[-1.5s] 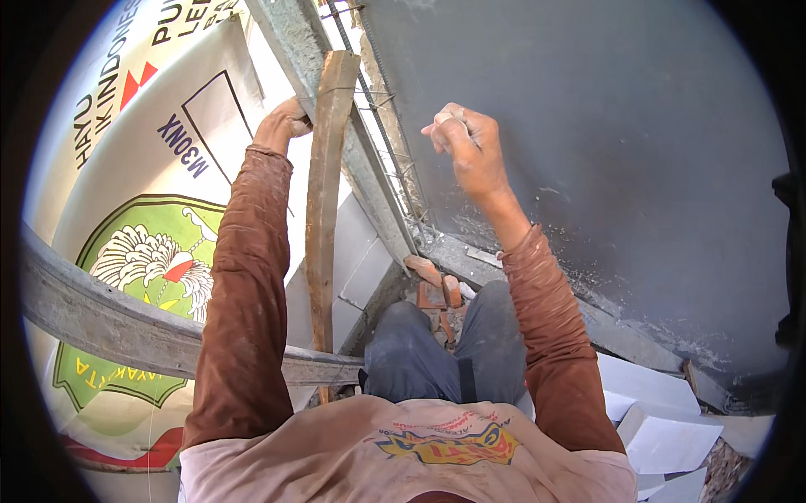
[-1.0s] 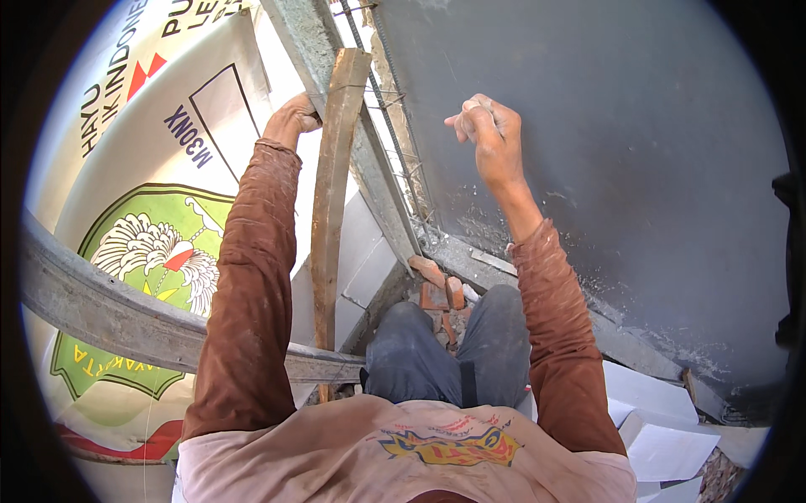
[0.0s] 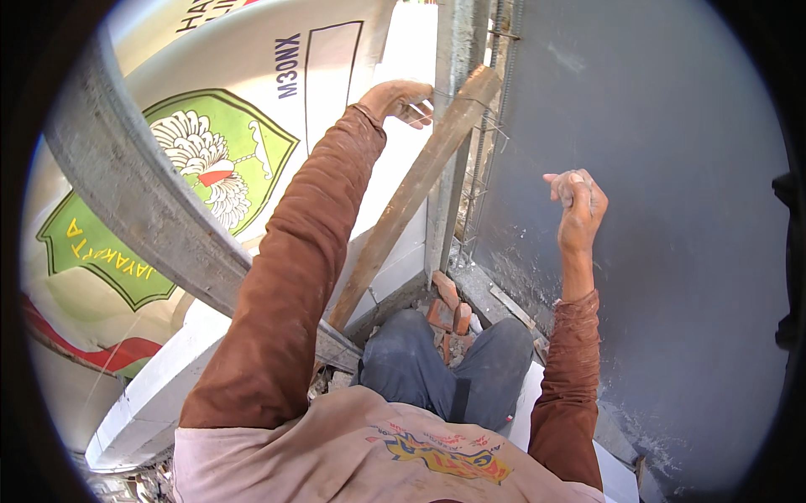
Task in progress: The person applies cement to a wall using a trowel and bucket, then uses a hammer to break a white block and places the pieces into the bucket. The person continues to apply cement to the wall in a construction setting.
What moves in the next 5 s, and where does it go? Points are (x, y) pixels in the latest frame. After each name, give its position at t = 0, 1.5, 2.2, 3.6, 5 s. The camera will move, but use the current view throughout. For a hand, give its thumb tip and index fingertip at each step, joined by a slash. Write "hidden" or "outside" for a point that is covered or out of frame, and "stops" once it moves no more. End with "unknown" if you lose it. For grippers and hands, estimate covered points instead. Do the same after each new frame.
thin string line: (544, 176) (426, 145) (407, 110) (564, 105) (511, 77)
left hand: (439, 95)/(433, 108) (458, 166)/(457, 149) (435, 127)/(438, 129) (431, 81)/(427, 85) (462, 58)/(464, 65)
right hand: (575, 176)/(566, 199) (429, 158)/(428, 153) (447, 87)/(397, 68) (576, 104)/(570, 102) (512, 77)/(504, 81)

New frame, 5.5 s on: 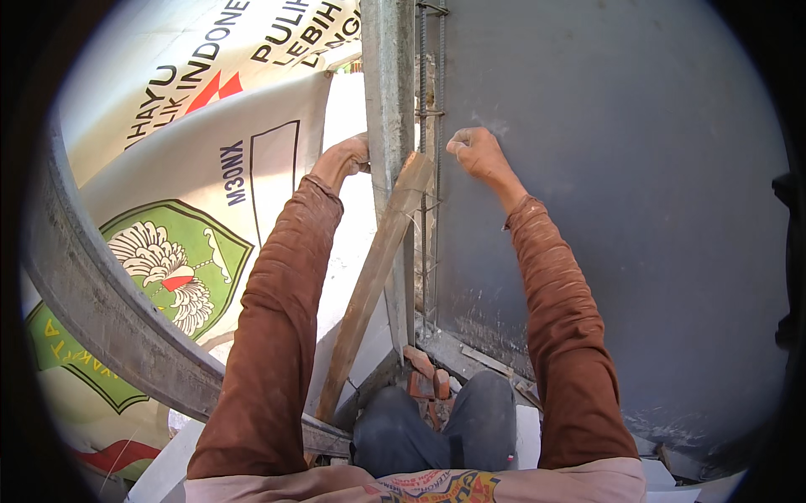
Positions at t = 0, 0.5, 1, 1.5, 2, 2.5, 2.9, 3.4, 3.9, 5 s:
thin string line: (447, 147) (422, 141) (422, 141) (424, 136) hidden hidden hidden hidden hidden hidden
left hand: (396, 140)/(396, 146) (385, 127)/(392, 141) (387, 126)/(395, 139) (391, 122)/(398, 134) (350, 144)/(355, 148) (465, 408)/(464, 400) outside outside unknown
right hand: (453, 146)/(453, 144) (425, 136)/(428, 144) (424, 133)/(427, 137) (424, 133)/(437, 136) (430, 129)/(438, 128) (425, 148)/(441, 155) (420, 170)/(437, 176) (492, 172)/(498, 166) (406, 433)/(413, 437) (223, 493)/(230, 495)

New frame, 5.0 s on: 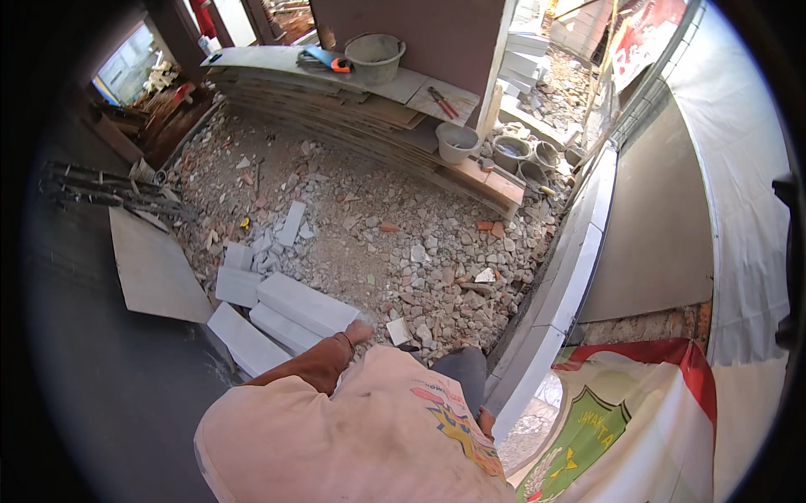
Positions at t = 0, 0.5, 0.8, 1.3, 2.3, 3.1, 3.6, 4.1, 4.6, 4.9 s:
left hand: (370, 342)/(366, 337) (390, 332)/(391, 335) (430, 278)/(433, 281) (388, 349)/(393, 353) (390, 207)/(393, 213) (393, 217)/(392, 226) (401, 191)/(403, 196) (421, 233)/(420, 239) (453, 259)/(453, 260) (464, 269)/(468, 271)
right hand: (478, 410)/(475, 408) (502, 376)/(501, 375) (540, 327)/(537, 328) (515, 325)/(515, 327) (519, 238)/(521, 254) (494, 217)/(499, 232) (503, 205)/(507, 216) (508, 196)/(511, 204) (471, 154)/(477, 159) (471, 154)/(477, 159)

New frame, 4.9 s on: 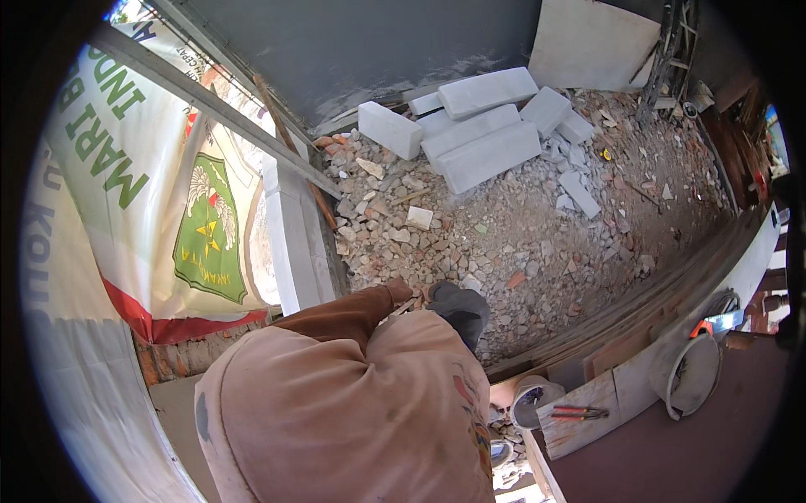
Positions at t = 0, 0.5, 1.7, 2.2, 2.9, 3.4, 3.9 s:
left hand: (407, 294)/(404, 298) (441, 281)/(435, 282) (435, 270)/(431, 268) (501, 270)/(494, 272) (487, 281)/(488, 279) stops
right hand: (502, 397)/(495, 401) (495, 399)/(489, 401) (459, 390)/(455, 390) (443, 382)/(437, 380) (449, 383)/(445, 379) (445, 384)/(441, 378) (442, 379)/(442, 376)

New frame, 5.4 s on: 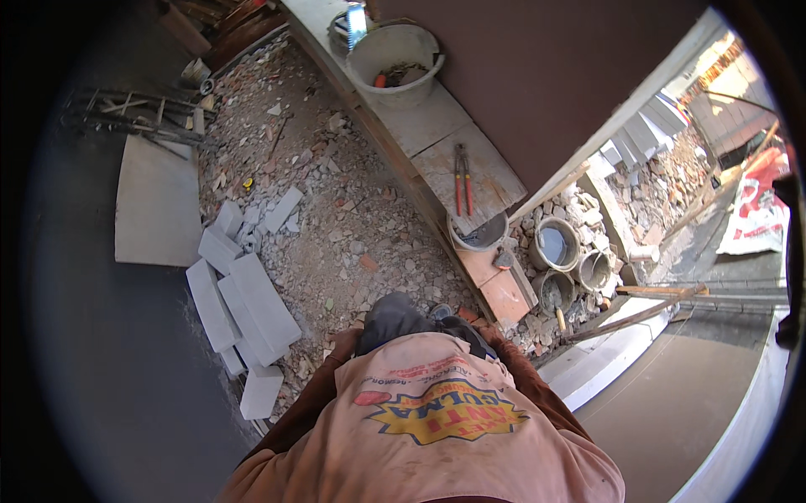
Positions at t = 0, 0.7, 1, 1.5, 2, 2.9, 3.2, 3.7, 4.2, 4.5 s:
left hand: (363, 336)/(363, 332) (373, 387)/(373, 388) (339, 376)/(342, 379) (287, 304)/(288, 311) (313, 278)/(318, 279) (415, 341)/(411, 340) (418, 342)/(423, 341) (348, 381)/(351, 375) (329, 401)/(333, 397) (328, 398)/(331, 391)
right hand: (473, 326)/(472, 327) (467, 310)/(474, 311) (442, 312)/(445, 314) (442, 324)/(443, 328) (442, 350)/(442, 355) (359, 188)/(365, 182) (345, 223)/(350, 221) (316, 257)/(324, 252) (291, 300)/(298, 298) (316, 263)/(322, 254)

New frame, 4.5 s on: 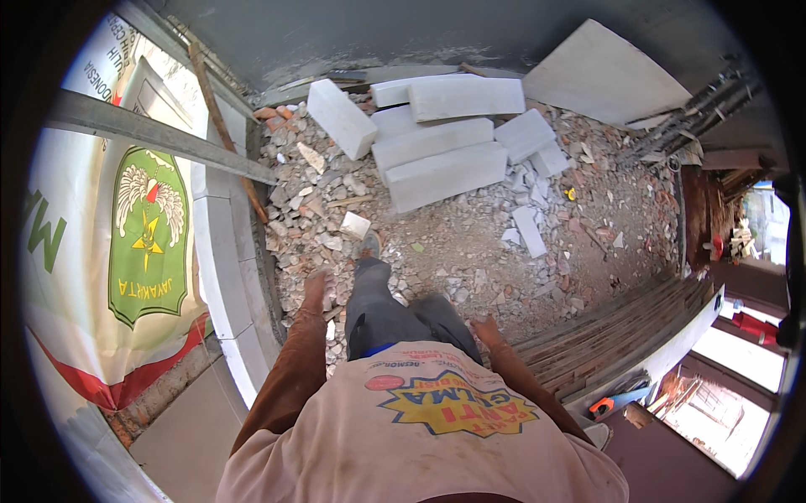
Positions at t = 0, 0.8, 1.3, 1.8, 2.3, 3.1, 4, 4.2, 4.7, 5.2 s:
cut white concrete block: (524, 136) (524, 136) (524, 136) (524, 136) (520, 140) (524, 145) (567, 246) (558, 271) (508, 300) (499, 265)
left hand: (325, 271)/(331, 273) (352, 312)/(350, 319) (432, 265)/(427, 269) (513, 168)/(508, 173) (534, 130)/(544, 134) (529, 132)/(542, 134) (630, 227)/(615, 210) (597, 233)/(584, 232) (539, 260)/(527, 266) (408, 196)/(403, 200)
right hand: (473, 319)/(477, 322) (488, 356)/(486, 361) (522, 292)/(522, 296) (545, 216)/(542, 221) (521, 236)/(517, 240) (529, 246)/(523, 247) (582, 301)/(565, 277) (573, 346)/(558, 314) (531, 352)/(521, 347) (500, 263)/(510, 291)

